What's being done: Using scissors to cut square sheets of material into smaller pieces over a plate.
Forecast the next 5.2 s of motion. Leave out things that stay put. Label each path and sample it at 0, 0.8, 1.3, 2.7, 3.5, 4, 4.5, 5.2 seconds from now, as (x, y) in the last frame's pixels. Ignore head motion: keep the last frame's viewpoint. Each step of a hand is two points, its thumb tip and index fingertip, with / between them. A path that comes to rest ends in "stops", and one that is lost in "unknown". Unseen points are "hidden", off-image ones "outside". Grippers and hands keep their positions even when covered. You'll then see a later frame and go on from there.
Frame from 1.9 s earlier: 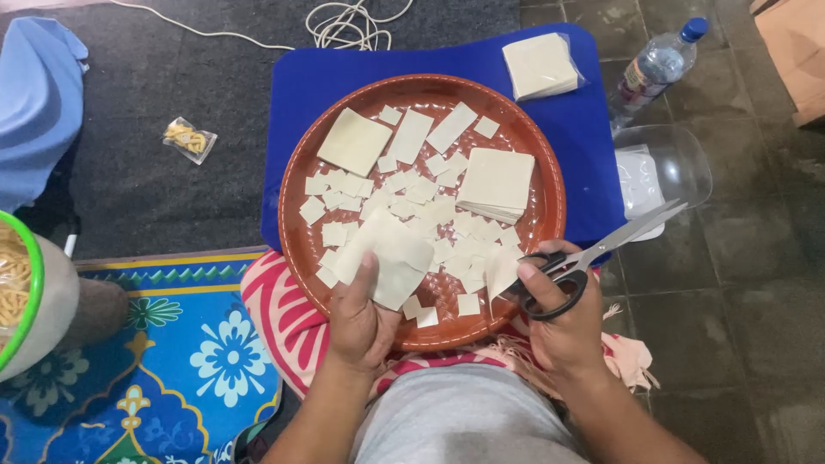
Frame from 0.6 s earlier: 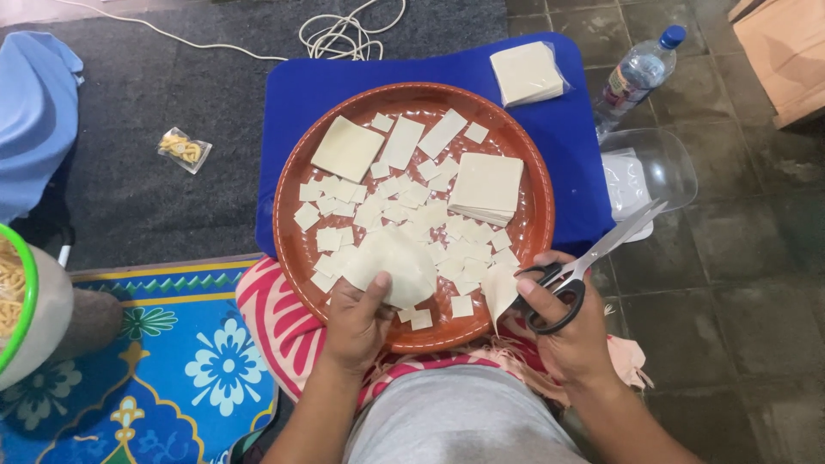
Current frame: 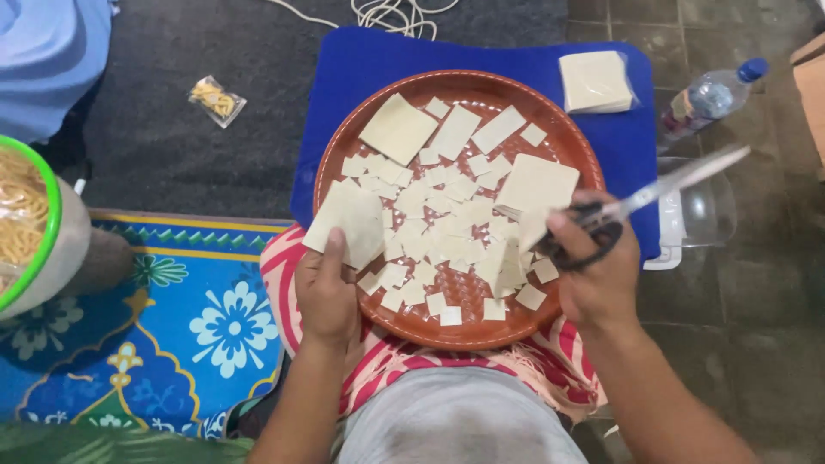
black-handled scissors: (621, 210) (510, 119) (530, 313) (516, 356) (517, 359) (537, 359) stops
cream dough sheet: (348, 223) (377, 228) (424, 214) (440, 240) (445, 236) (474, 230) (495, 231) (496, 242)
cream dough sheet: (508, 255) (403, 129) stops
left hand: (329, 232)/(353, 220) (345, 229)/(369, 202) (374, 208)/(421, 185) (432, 247)/(440, 224) (407, 232)/(444, 208) (440, 226)/(474, 202) (467, 229)/(493, 201) (474, 243)/(495, 242)
right hand: (553, 215)/(579, 195) (448, 139)/(477, 119) (514, 364)/(506, 316) (506, 397)/(495, 358) (500, 396)/(495, 348) (525, 419)/(510, 362) (524, 408)/(515, 355) (524, 408)/(518, 356)

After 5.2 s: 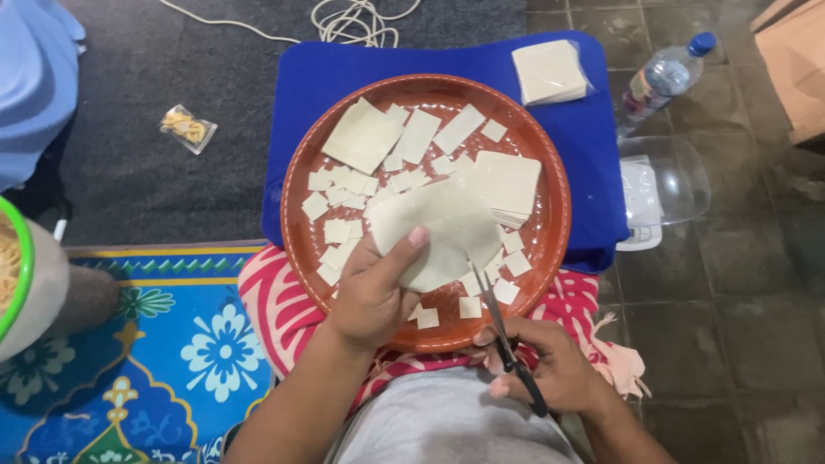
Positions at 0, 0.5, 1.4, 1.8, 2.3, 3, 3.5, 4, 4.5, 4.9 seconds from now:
black-handled scissors: (504, 342) (504, 340) (505, 334) (501, 330) (493, 328) (485, 327) (471, 303) (482, 339) (484, 351) (481, 346)
cream dough sheet: (436, 235) (446, 235) (462, 256) (459, 258) (450, 260) (443, 272) (435, 264) (391, 231) (423, 235) (431, 239)
left hand: (413, 238)/(436, 235) (424, 238)/(454, 226) (438, 255)/(470, 244) (437, 260)/(466, 236) (419, 258)/(451, 246) (416, 267)/(446, 258) (408, 250)/(442, 242) (362, 216)/(395, 184) (400, 217)/(432, 178) (416, 223)/(444, 182)
right hand: (489, 395)/(482, 344) (488, 391)/(479, 342) (483, 377)/(479, 335) (481, 370)/(476, 331) (474, 366)/(471, 333) (466, 370)/(465, 335) (458, 334)/(458, 328) (471, 386)/(468, 354) (473, 398)/(466, 362) (471, 391)/(463, 358)

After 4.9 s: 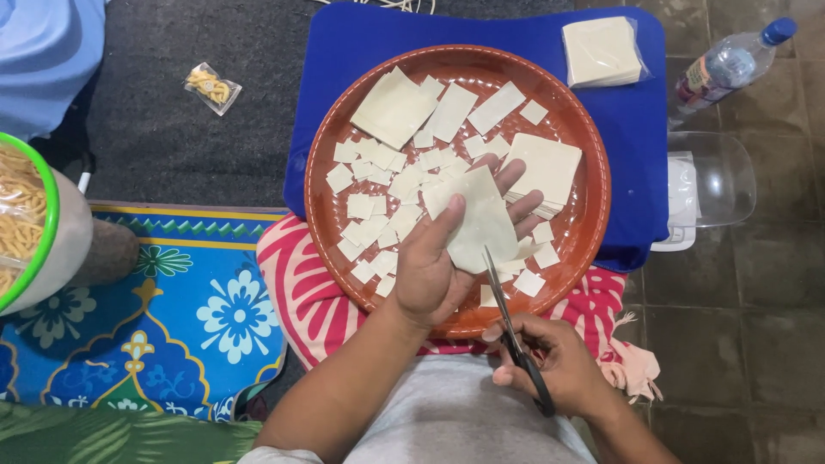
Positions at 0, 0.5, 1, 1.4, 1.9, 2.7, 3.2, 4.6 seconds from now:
black-handled scissors: (509, 333) (505, 330) (506, 328) (508, 331) (509, 331) (514, 327) (513, 325) (529, 337)
cream dough sheet: (472, 219) (470, 225) (473, 229) (473, 230) (477, 233) (493, 249) (492, 253) (431, 262)
left hand: (459, 201)/(491, 158) (442, 195)/(489, 164) (440, 199)/(490, 166) (429, 199)/(489, 157) (439, 205)/(492, 161) (463, 227)/(499, 177) (466, 231)/(500, 179) (422, 256)/(455, 222)
right hand: (494, 378)/(488, 343) (489, 374)/(485, 339) (493, 374)/(488, 341) (488, 380)/(486, 341) (488, 384)/(490, 343) (493, 385)/(493, 341) (494, 381)/(492, 340) (533, 386)/(519, 351)

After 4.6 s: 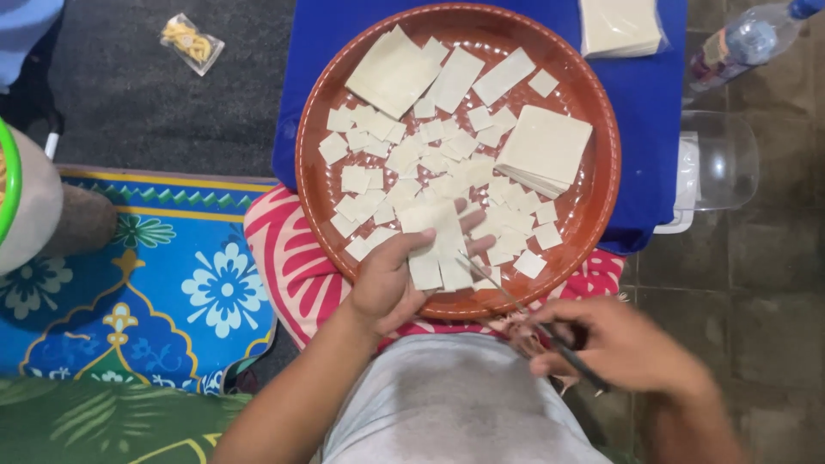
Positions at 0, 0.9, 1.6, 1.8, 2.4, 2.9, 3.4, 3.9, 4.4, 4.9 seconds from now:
black-handled scissors: (535, 325) (586, 322) (581, 320) (581, 320) (577, 317) (577, 317) (600, 316) (598, 325) (585, 326) (577, 324)
cream dough sheet: (436, 245) (465, 294) (469, 293) (464, 290) (459, 288) (453, 285) (441, 272) (443, 266) (458, 275) (462, 274)
left hand: (426, 239)/(462, 202) (463, 263)/(512, 267) (471, 255)/(522, 272) (468, 255)/(513, 259) (461, 253)/(508, 256) (457, 251)/(503, 259) (440, 240)/(482, 240) (442, 231)/(484, 232) (461, 240)/(494, 246) (469, 240)/(499, 251)
right hand: (537, 375)/(523, 338) (617, 383)/(592, 339) (610, 386)/(592, 333) (607, 385)/(590, 336) (592, 373)/(580, 337) (602, 372)/(588, 346) (618, 359)/(605, 349) (618, 371)/(615, 359) (604, 371)/(600, 355) (597, 375)/(592, 352)

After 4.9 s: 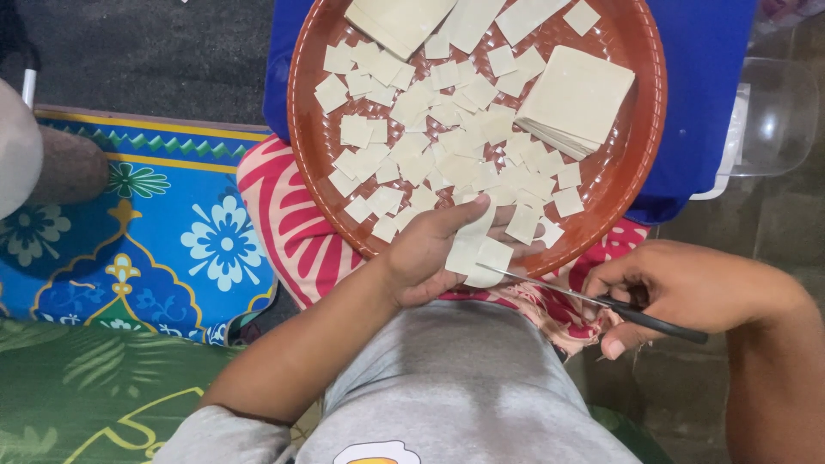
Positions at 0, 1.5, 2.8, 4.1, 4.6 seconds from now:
black-handled scissors: (593, 300) (584, 293) (573, 291) (580, 195) (602, 182)
cream dough sheet: (468, 240) (461, 230) (470, 231) (480, 207) (486, 214)
left hand: (478, 202)/(513, 215) (469, 193)/(512, 198) (481, 198)/(516, 206) (471, 178)/(542, 161) (479, 203)/(509, 172)
right hand: (609, 357)/(606, 331) (599, 341)/(596, 320) (588, 341)/(580, 318) (505, 245)/(533, 200) (522, 234)/(553, 190)

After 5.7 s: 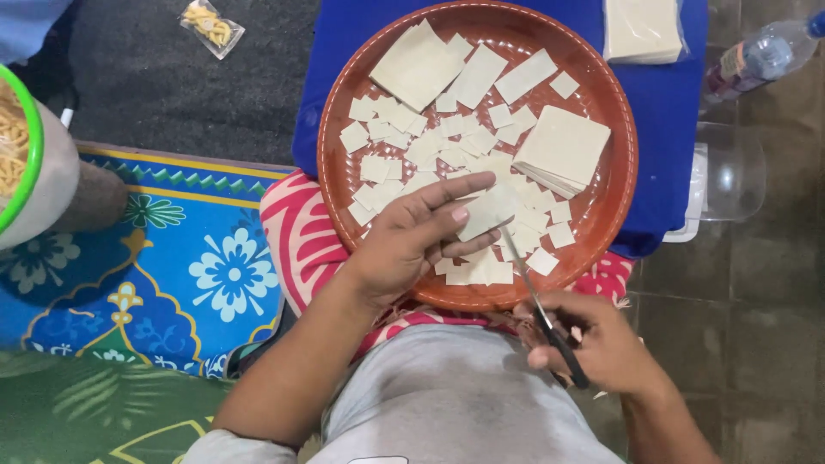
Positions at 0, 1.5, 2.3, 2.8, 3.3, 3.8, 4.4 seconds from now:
black-handled scissors: (541, 316) (548, 316) (565, 319) (562, 322) (549, 313) (545, 310) (520, 308)
cream dough sheet: (485, 213) (497, 213) (507, 218) (512, 232) (522, 235) (515, 232) (487, 227)
left hand: (462, 216)/(488, 181) (471, 216)/(502, 174) (472, 227)/(506, 190) (484, 231)/(518, 197) (498, 236)/(528, 192) (476, 225)/(518, 184) (448, 217)/(494, 217)
right hand: (528, 365)/(522, 315) (545, 369)/(526, 323) (568, 371)/(543, 329) (562, 379)/(543, 331) (551, 369)/(520, 324) (542, 363)/(523, 321) (503, 345)/(504, 313)

